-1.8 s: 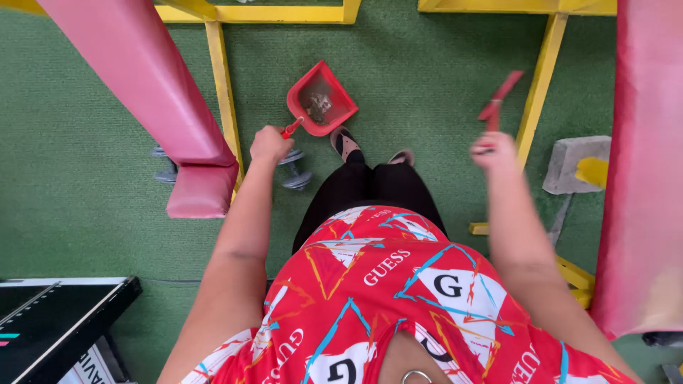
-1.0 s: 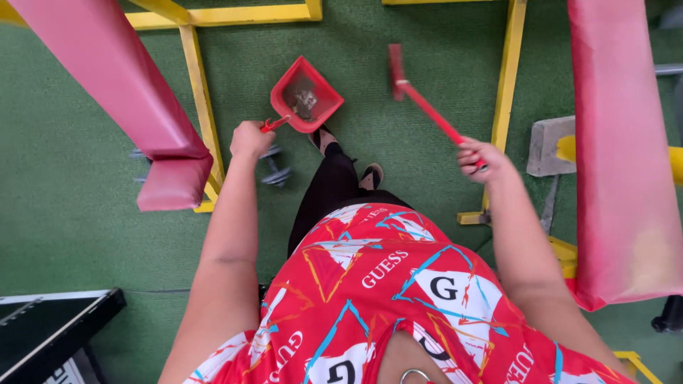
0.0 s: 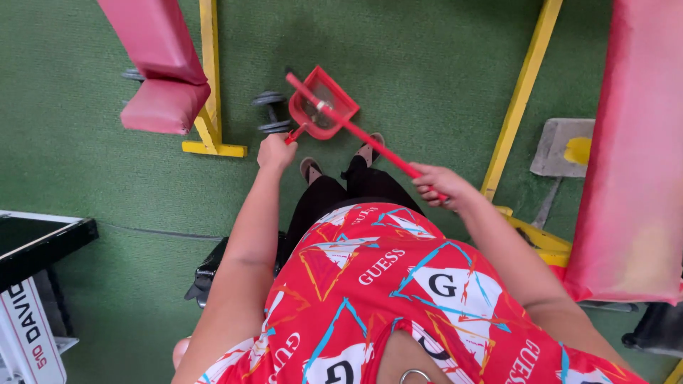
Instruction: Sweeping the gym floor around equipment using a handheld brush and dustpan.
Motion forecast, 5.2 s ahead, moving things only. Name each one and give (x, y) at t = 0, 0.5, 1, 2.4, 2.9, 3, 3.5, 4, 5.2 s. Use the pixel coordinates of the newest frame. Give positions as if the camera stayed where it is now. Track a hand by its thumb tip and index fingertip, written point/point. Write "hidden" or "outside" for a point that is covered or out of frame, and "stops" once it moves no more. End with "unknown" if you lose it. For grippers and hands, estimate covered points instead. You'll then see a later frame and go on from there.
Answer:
red dustpan: (322, 105) (311, 124) (309, 136) (351, 154) (390, 163) (392, 162) (399, 162) (406, 159) (391, 143)
red long-handled brush: (351, 128) (487, 117) (332, 168) (419, 180) (479, 167) (450, 167) (452, 172) (489, 152) (480, 151)
left hand: (293, 144)/(290, 135) (274, 159)/(273, 148) (282, 162)/(284, 155) (305, 181)/(305, 164) (356, 186)/(353, 172) (360, 185)/(357, 170) (363, 184)/(361, 171) (370, 186)/(366, 171) (368, 158)/(361, 150)
right hand: (416, 183)/(409, 163) (477, 143)/(482, 149) (365, 212)/(364, 201) (441, 225)/(441, 216) (459, 183)/(462, 183) (431, 191)/(432, 192) (482, 202)/(481, 195) (461, 179)/(463, 179) (453, 176)/(452, 180)

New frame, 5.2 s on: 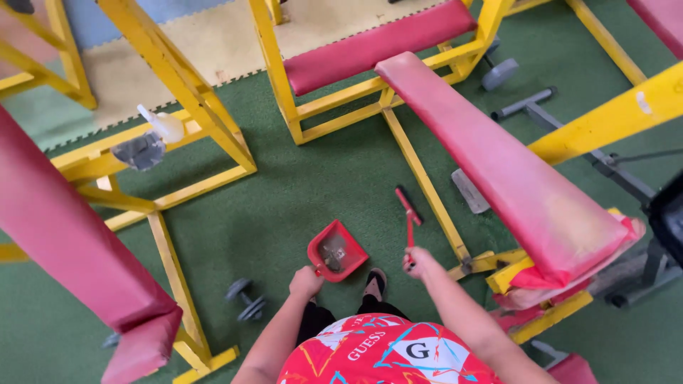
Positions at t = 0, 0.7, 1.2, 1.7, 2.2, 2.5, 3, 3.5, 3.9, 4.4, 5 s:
red dustpan: (336, 252) (340, 260) (346, 283) (359, 299) (370, 327) (370, 329) (372, 316) (361, 271) (358, 264) (349, 240) (354, 228)
red long-handled brush: (410, 219) (394, 304) (385, 315) (395, 354) outside (371, 341) outside (376, 326) (373, 317) (396, 372) (374, 251)
left hand: (324, 274)/(318, 272) (309, 277)/(312, 266) (322, 291)/(321, 284) (331, 304)/(329, 296) (336, 334)/(337, 325) (336, 332)/(340, 321) (333, 298)/(339, 288) (334, 263)/(334, 256) (327, 242)/(335, 236) (315, 227)/(323, 220) (323, 208)/(328, 203)
right hand: (407, 249)/(408, 252) (414, 355)/(413, 351) (368, 332)/(371, 338) outside outside (361, 369)/(363, 379) outside (348, 333)/(347, 341) (366, 377)/(363, 382) (376, 360)/(375, 368) (367, 313)/(368, 309)

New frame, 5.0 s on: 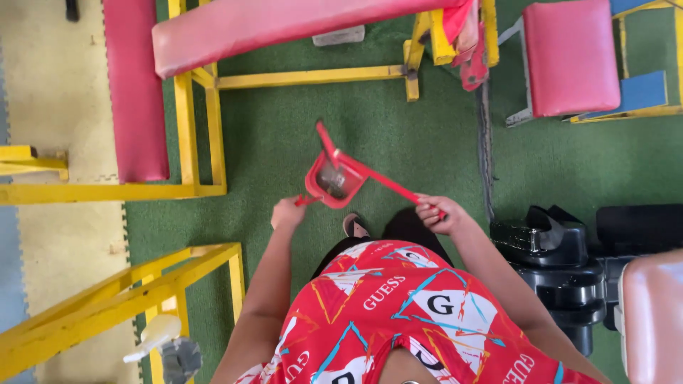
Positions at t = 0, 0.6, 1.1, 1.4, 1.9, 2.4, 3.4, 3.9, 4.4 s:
red dustpan: (335, 179) (306, 131) (311, 114) (304, 96) (278, 72) (259, 69) (271, 78) (306, 114) (321, 126)
red long-handled brush: (365, 171) (469, 145) (332, 106) (363, 88) (352, 83) (356, 93) (336, 112) (396, 165) (338, 150)
left hand: (303, 204)/(300, 196) (282, 169)/(276, 161) (294, 135)/(290, 132) (276, 125)/(269, 122) (260, 98)/(260, 93) (222, 96)/(223, 88) (217, 89)/(222, 80) (259, 111)/(264, 103) (280, 118)/(286, 110)
right hand: (420, 201)/(416, 198) (474, 147)/(471, 143) (373, 116)/(380, 120) (396, 108)/(398, 106) (348, 111)/(352, 111) (378, 121)/(381, 124) (358, 163)/(357, 160) (363, 174)/(365, 177) (347, 202)/(350, 193)

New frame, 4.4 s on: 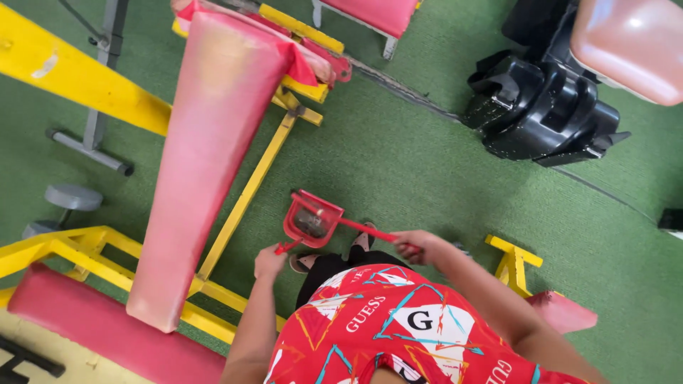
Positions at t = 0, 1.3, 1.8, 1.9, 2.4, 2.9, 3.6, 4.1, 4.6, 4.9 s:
red dustpan: (312, 220) (313, 220) (295, 245) (293, 246) (295, 235) (308, 205) (326, 190) (320, 205) (311, 222) (305, 256)
red long-handled brush: (346, 222) (362, 225) (396, 229) (362, 232) (336, 234) (423, 171) (361, 176) (391, 125) (338, 214) (328, 205)
left hand: (285, 252)/(280, 242) (283, 247)/(281, 232) (265, 270)/(266, 259) (266, 274)/(265, 261) (253, 254)/(254, 243) (280, 235)/(277, 224) (314, 222)/(307, 214) (318, 242)/(311, 238) (317, 259)/(307, 253) (317, 302)/(305, 295)
right hand: (396, 243)/(389, 235) (405, 255)/(408, 257) (383, 254)/(388, 256) (360, 262)/(365, 265) (368, 263)/(371, 265) (427, 191)/(431, 194) (406, 177)/(402, 175) (394, 154)/(397, 153) (382, 207)/(378, 203) (371, 199)/(367, 196)

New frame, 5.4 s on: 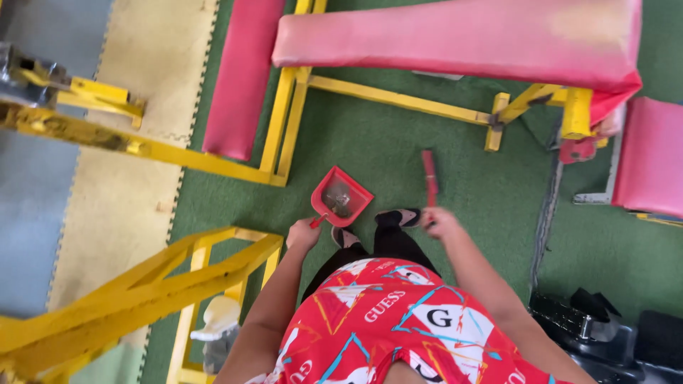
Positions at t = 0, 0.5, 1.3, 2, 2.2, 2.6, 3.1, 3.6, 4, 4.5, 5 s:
red dustpan: (340, 197) (328, 199) (318, 196) (314, 193) (314, 195) (315, 206) (340, 257) (348, 286) (350, 302) (362, 298) (353, 282)
red long-handled brush: (431, 186) (362, 188) (364, 173) (354, 103) (355, 127) (350, 190) (359, 156) (362, 271) (350, 217) (369, 253) (344, 241)
left hand: (318, 227)/(315, 219) (317, 219)/(310, 218) (312, 228)/(308, 222) (316, 235)/(310, 231) (322, 235)/(315, 232) (325, 243)/(317, 236) (347, 291)/(340, 288) (362, 308)/(356, 307) (366, 334)/(355, 328) (373, 321)/(367, 322) (362, 318)/(352, 314)
right hand: (422, 208)/(428, 210) (414, 208)/(409, 203) (388, 190)/(395, 188) (379, 124)/(380, 118) (378, 149)/(380, 147) (392, 168)/(386, 168) (385, 163)/(391, 158) (391, 240)/(391, 237) (384, 203)/(379, 198) (393, 241)/(392, 239) (385, 226)/(376, 226)

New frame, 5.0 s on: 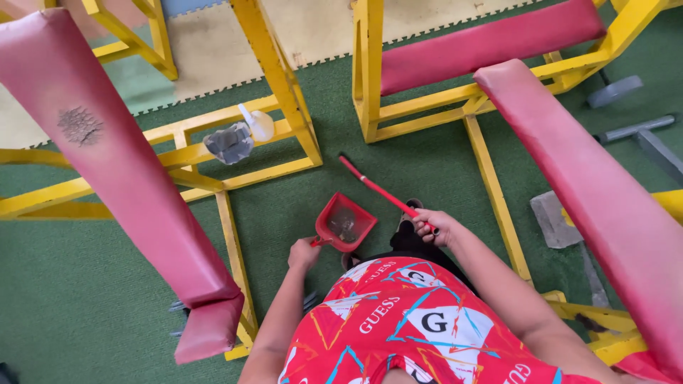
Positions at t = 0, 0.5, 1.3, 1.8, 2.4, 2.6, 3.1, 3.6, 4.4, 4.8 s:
red dustpan: (345, 223) (383, 181) (400, 158) (392, 159) (364, 171) (350, 178) (337, 184) (344, 178) (373, 173) (381, 162)
red long-handled brush: (381, 192) (465, 159) (441, 146) (475, 138) (426, 154) (441, 155) (376, 190) (427, 158) (416, 164) (461, 129)
left hand: (319, 245)/(316, 237) (355, 204)/(350, 196) (383, 171)/(373, 172) (378, 173)/(369, 173) (347, 184)/(342, 181) (330, 189)/(329, 186) (322, 194)/(315, 193) (326, 189)/(324, 184) (362, 182)/(355, 177) (364, 176)/(355, 171)
right hand: (414, 219)/(409, 212) (480, 175)/(487, 176) (488, 159)/(487, 157) (469, 157)/(474, 155) (462, 171)/(464, 168) (450, 177)/(457, 179) (408, 206)/(414, 207) (452, 176)/(456, 178) (461, 166)/(471, 169) (480, 141)/(487, 144)

